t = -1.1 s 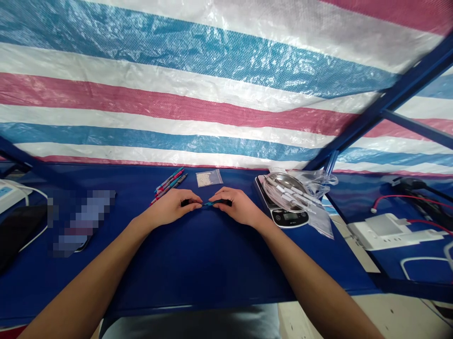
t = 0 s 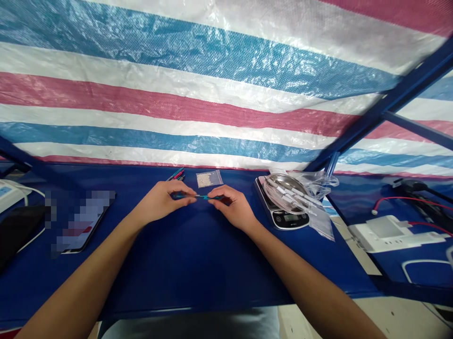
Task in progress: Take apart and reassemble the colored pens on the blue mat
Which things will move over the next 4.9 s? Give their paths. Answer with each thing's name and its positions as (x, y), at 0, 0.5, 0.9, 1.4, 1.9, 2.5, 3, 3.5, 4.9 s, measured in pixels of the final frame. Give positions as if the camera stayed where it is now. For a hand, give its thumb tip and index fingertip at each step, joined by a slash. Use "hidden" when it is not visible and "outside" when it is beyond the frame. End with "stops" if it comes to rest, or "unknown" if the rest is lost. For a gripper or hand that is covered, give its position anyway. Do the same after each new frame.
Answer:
blue pen with clear barrel: (194, 196) (198, 186) (199, 187) (199, 188) (208, 202) (187, 187) (182, 204) stops
blue pen with clear barrel: (170, 180) (170, 180) (170, 180) (170, 180) (170, 180) (171, 178) (171, 177) (200, 193) (197, 186)
teal pen top: (207, 198) (213, 190) (214, 192) (215, 191) (218, 193) (189, 183) (194, 187) stops
teal pen top: hidden hidden hidden hidden hidden hidden (180, 170) (214, 192) (214, 188)
left hand: (196, 201)/(196, 196) (202, 189)/(204, 186) (202, 189)/(205, 187) (204, 194)/(207, 185) (208, 202)/(213, 197) (180, 184)/(176, 178) (170, 183)/(166, 174) (199, 197)/(199, 184) (198, 188)/(196, 179)
right hand: (210, 201)/(208, 197) (213, 195)/(216, 188) (213, 196)/(214, 191) (221, 185)/(219, 198) (220, 190)/(221, 193) (219, 189)/(220, 185) stops

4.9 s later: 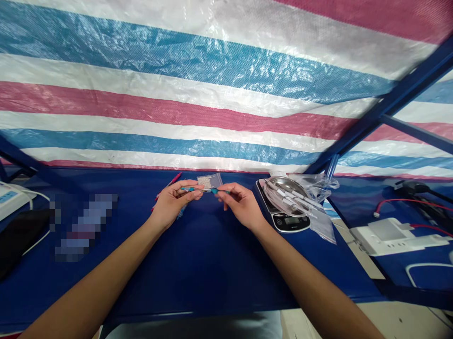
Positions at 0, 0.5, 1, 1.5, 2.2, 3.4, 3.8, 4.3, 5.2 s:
blue pen with clear barrel: (180, 213) (180, 213) (180, 213) (189, 207) (199, 200) (199, 197) (197, 196) (197, 196) (188, 208)
blue pen with clear barrel: (198, 189) (184, 182) (183, 187) (190, 199) (201, 218) stops
teal pen top: (195, 191) (195, 191) hidden hidden (211, 199) (215, 196) (217, 197) (218, 196) (232, 190)
teal pen top: (214, 191) (226, 187) (233, 186) (208, 212) (206, 216) stops
dark ink refill: hidden (217, 184) (210, 192) stops
left hand: (199, 192)/(197, 183) (190, 184)/(185, 178) (195, 190)/(191, 181) (209, 209)/(210, 195) (201, 202)/(207, 190) (201, 200)/(201, 195) (200, 200)/(199, 195) (200, 199)/(199, 194) (195, 203)/(198, 188)
right hand: (219, 195)/(219, 190) (227, 186)/(227, 187) (233, 185)/(233, 184) (216, 208)/(222, 209) (215, 196)/(215, 191) (219, 194)/(221, 197) (220, 193)/(217, 191) (216, 202)/(217, 193) (237, 187)/(236, 188)

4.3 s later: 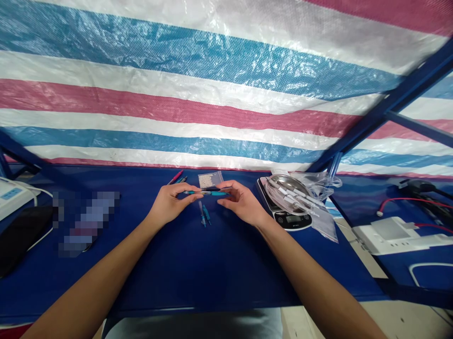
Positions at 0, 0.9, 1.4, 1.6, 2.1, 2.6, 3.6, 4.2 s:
blue pen with clear barrel: (198, 193) (190, 206) (198, 214) stops
teal pen top: (219, 194) (233, 188) (217, 204) (219, 211) hidden hidden (210, 208) (209, 210)
dark ink refill: hidden (222, 189) (213, 208) (211, 208) (219, 189) (218, 190) (214, 189) hidden
left hand: (201, 197)/(200, 192) (196, 201)/(199, 186) (202, 199)/(203, 188) (200, 197)/(201, 188) (199, 196)/(202, 191) (207, 203)/(210, 197) (203, 195)/(205, 189) (191, 189)/(194, 182)
right hand: (217, 199)/(218, 190) (238, 185)/(237, 186) (222, 204)/(226, 205) (223, 208)/(227, 208) (229, 195)/(229, 189) (231, 190)/(229, 185) (213, 203)/(211, 195) (220, 198)/(210, 193)

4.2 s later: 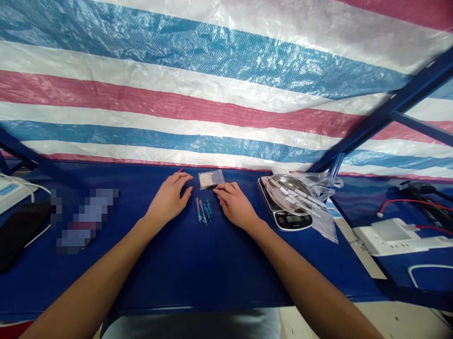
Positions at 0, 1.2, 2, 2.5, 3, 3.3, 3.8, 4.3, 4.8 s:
black pen with clear barrel: hidden (204, 194) (202, 194) (187, 187) (191, 195) (195, 211) stops
black pen top: hidden (217, 194) (217, 193) (227, 187) (231, 187) (215, 208) stops
left hand: (192, 187)/(194, 180) (204, 198)/(206, 193) (203, 197)/(205, 197) (193, 187)/(192, 187) (194, 198)/(199, 186) (198, 195)/(199, 186) (196, 191)/(200, 183) (186, 186)/(187, 178) (175, 184)/(174, 180)
right hand: (221, 197)/(210, 191) (218, 191)/(218, 198) (221, 195)/(220, 195) (227, 185)/(226, 185) (229, 190)/(231, 189) (215, 206)/(218, 203) (219, 197)/(216, 196) stops

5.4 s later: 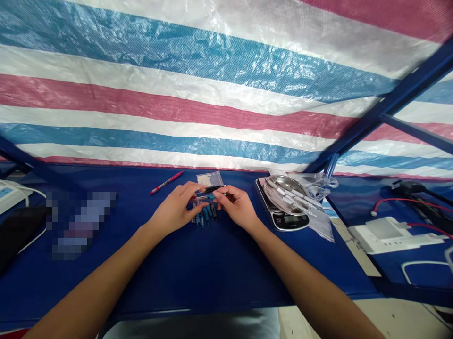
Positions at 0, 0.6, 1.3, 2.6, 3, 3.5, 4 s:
red-tipped pen with clear barrel: (201, 197) (200, 195) (185, 196) (189, 210) stops
red pen with clear barrel: (166, 183) (166, 183) (166, 183) (166, 183) (169, 180) (202, 196) (200, 192)
teal pen top: (212, 196) (214, 193) (233, 186) (218, 200) (216, 205) stops
red pen top: (177, 176) (177, 176) (177, 176) (177, 176) (177, 175) (214, 196) (219, 191)
left hand: (204, 203)/(206, 195) (200, 198)/(202, 196) (190, 196)/(192, 183) (193, 206)/(200, 193) (170, 183)/(170, 170) (200, 198)/(208, 186) (199, 194)/(200, 191)
right hand: (214, 194)/(215, 197) (219, 194)/(219, 196) (231, 183)/(231, 184) (220, 204)/(223, 202) (216, 204)/(221, 205) (217, 193)/(216, 194) (216, 195)/(217, 190)

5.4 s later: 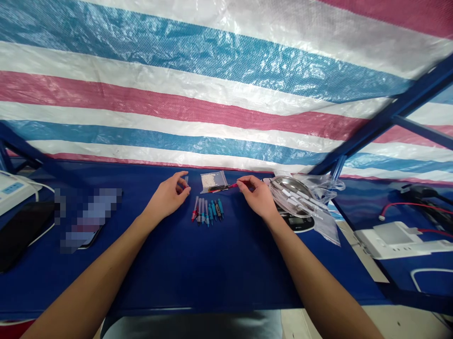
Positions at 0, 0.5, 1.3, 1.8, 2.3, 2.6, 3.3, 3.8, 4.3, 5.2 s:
red pen with clear barrel: hidden (189, 201) (188, 212) (188, 212) (188, 212) (188, 212) (183, 216) (197, 199) (189, 195) (196, 188)
red pen top: (236, 186) (245, 184) (226, 209) (226, 209) (226, 209) (226, 209) (226, 209) (226, 209) (229, 206) (229, 189)
red ink refill: (222, 188) (218, 188) (218, 188) (213, 191) (213, 187) (216, 188) (209, 196) (210, 196) (204, 179) (208, 187)
left hand: (191, 188)/(190, 173) (195, 191)/(196, 188) (196, 191)/(197, 190) (201, 194)/(200, 194) (201, 188)/(202, 187) (199, 196)/(196, 189) (199, 203)/(197, 195) (202, 199)/(194, 192) (200, 188)/(197, 176) (201, 192)/(199, 185)
right hand: (237, 183)/(237, 183) (242, 183)/(242, 182) (233, 192)/(231, 193) (228, 190)/(226, 192) (226, 189)/(225, 186) (230, 185)/(227, 188) (219, 193)/(215, 192) (220, 192)/(214, 191) (228, 205)/(230, 200) (233, 192)/(233, 190)

